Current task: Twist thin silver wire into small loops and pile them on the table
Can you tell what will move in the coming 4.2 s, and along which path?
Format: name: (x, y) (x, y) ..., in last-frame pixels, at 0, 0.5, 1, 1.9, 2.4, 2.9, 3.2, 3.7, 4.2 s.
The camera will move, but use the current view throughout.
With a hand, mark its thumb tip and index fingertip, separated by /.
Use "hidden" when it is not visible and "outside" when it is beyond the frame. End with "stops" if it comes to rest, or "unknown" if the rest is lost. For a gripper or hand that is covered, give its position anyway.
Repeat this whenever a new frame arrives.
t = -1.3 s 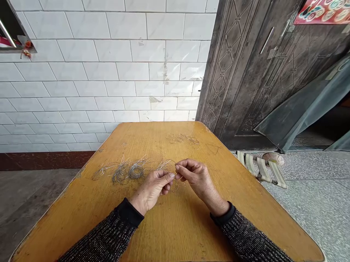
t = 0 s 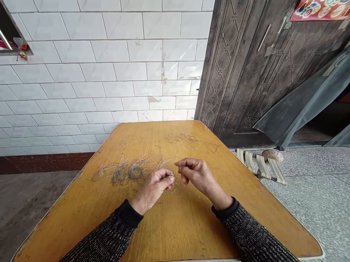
thin silver wire strand: (173, 178) (175, 180) (173, 172) (168, 170) (168, 170) (163, 170) stops
left hand: (175, 178)/(175, 182) (176, 183)/(174, 189) (171, 172)/(171, 179) (168, 166)/(169, 173) (169, 168)/(169, 175) (164, 165)/(164, 171) (165, 165)/(163, 171) (166, 166)/(166, 171) (167, 169)/(163, 175)
right hand: (179, 168)/(175, 167) (175, 166)/(179, 173) (177, 161)/(178, 172) (167, 172)/(175, 180) (168, 172)/(175, 178) (163, 177)/(168, 188) (164, 177)/(170, 188) (165, 176)/(171, 187) (165, 180)/(169, 189)

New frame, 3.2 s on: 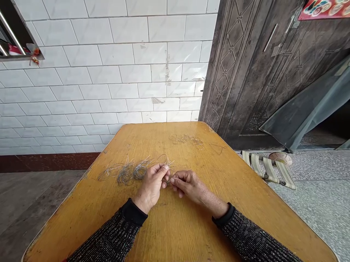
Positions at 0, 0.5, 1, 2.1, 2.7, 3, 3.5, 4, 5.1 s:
thin silver wire strand: (168, 171) (170, 170) (169, 172) (178, 174) (181, 176) (181, 175) (183, 177) (178, 174) (178, 175)
left hand: (170, 166)/(168, 172) (171, 167)/(171, 172) (172, 170)/(168, 176) (178, 174)/(177, 182) (183, 181)/(181, 189) (180, 174)/(182, 179) (181, 177)/(182, 181) (177, 174)/(175, 176) (178, 173)/(178, 171)
right hand: (169, 178)/(175, 189) (170, 177)/(176, 188) (171, 181)/(175, 190) (179, 167)/(180, 179) (177, 167)/(182, 176) (179, 165)/(185, 174) (184, 162)/(187, 171) (179, 169)/(182, 175) (177, 170)/(184, 178)

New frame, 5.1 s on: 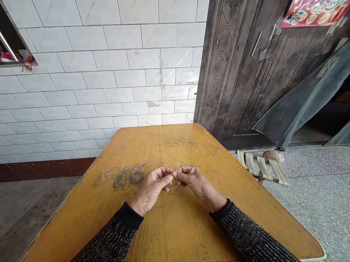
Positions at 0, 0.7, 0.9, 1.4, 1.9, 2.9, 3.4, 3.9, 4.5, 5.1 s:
thin silver wire strand: (173, 177) (171, 176) (170, 176) stops
left hand: (173, 176)/(173, 174) (170, 172)/(170, 175) (166, 169)/(168, 174) (158, 164)/(159, 167) (163, 166)/(162, 169) (166, 173)/(163, 168) (168, 172)/(165, 170) (169, 173)/(165, 171) (168, 175)/(165, 172) (168, 174)/(165, 169)
right hand: (172, 173)/(179, 180) (171, 173)/(178, 181) (169, 176)/(174, 181) (171, 175)/(174, 180) (170, 175)/(173, 180) (169, 176)/(171, 177) (174, 173)/(175, 177) (172, 173)/(174, 177) (173, 176)/(173, 181) (171, 176)/(173, 180)

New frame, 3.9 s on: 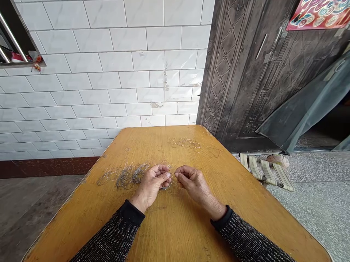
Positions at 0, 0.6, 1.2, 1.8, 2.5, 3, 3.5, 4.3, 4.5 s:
thin silver wire strand: (172, 175) (171, 176) (171, 176) (171, 175) (188, 168) (174, 145) (173, 145) hidden hidden
left hand: (172, 174)/(168, 171) (172, 176)/(168, 173) (171, 175)/(168, 169) (167, 171)/(167, 168) (171, 176)/(174, 174) (180, 198)/(188, 197) (179, 199)/(186, 197) (150, 161)/(152, 159) (152, 162)/(153, 161)
right hand: (176, 173)/(178, 178) (176, 177)/(176, 182) (174, 177)/(176, 182) (173, 176)/(175, 177) (186, 161)/(189, 165) (172, 141)/(173, 142) (173, 141)/(174, 142) (180, 170)/(178, 172) (173, 175)/(173, 178)

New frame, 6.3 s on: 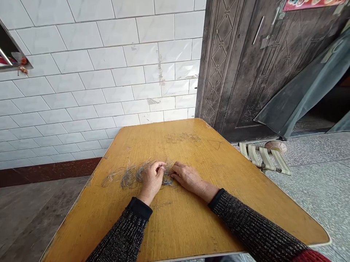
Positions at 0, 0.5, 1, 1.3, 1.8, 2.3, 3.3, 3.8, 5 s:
thin silver wire strand: (170, 175) (174, 178) (177, 178) (176, 177) (177, 176) (176, 176) (177, 176) stops
left hand: (162, 168)/(166, 166) (162, 168)/(167, 166) (176, 170)/(178, 173) (174, 171)/(173, 172) (174, 170)/(173, 171) (172, 168)/(171, 170) (175, 169)/(174, 169) (174, 168)/(172, 166) (172, 167)/(172, 166)
right hand: (173, 174)/(171, 176) (174, 167)/(175, 172) (181, 163)/(180, 167) (179, 165)/(179, 168) (179, 160)/(180, 166) (178, 163)/(179, 167) (180, 161)/(180, 164) (181, 160)/(181, 164) (177, 166)/(178, 169)

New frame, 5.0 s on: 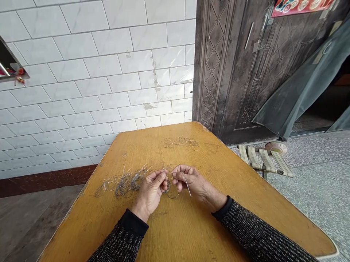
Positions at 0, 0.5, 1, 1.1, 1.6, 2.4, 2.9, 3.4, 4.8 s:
thin silver wire strand: (174, 182) (174, 182) (171, 184) (170, 184) (171, 186) (175, 190) (176, 194) (177, 201) (177, 191)
left hand: (167, 174)/(167, 173) (168, 176)/(169, 176) (166, 176)/(164, 179) (166, 176)/(164, 179) (169, 179)/(168, 182) (173, 186)/(175, 190) (175, 191)/(177, 197) (178, 201)/(178, 207) (177, 196)/(175, 199)
right hand: (172, 173)/(173, 176) (171, 173)/(173, 178) (173, 177)/(172, 173) (173, 179)/(172, 175) (175, 178)/(180, 181) (180, 164)/(178, 165) (185, 179)/(173, 182) (183, 186)/(178, 193) (181, 179)/(173, 179)

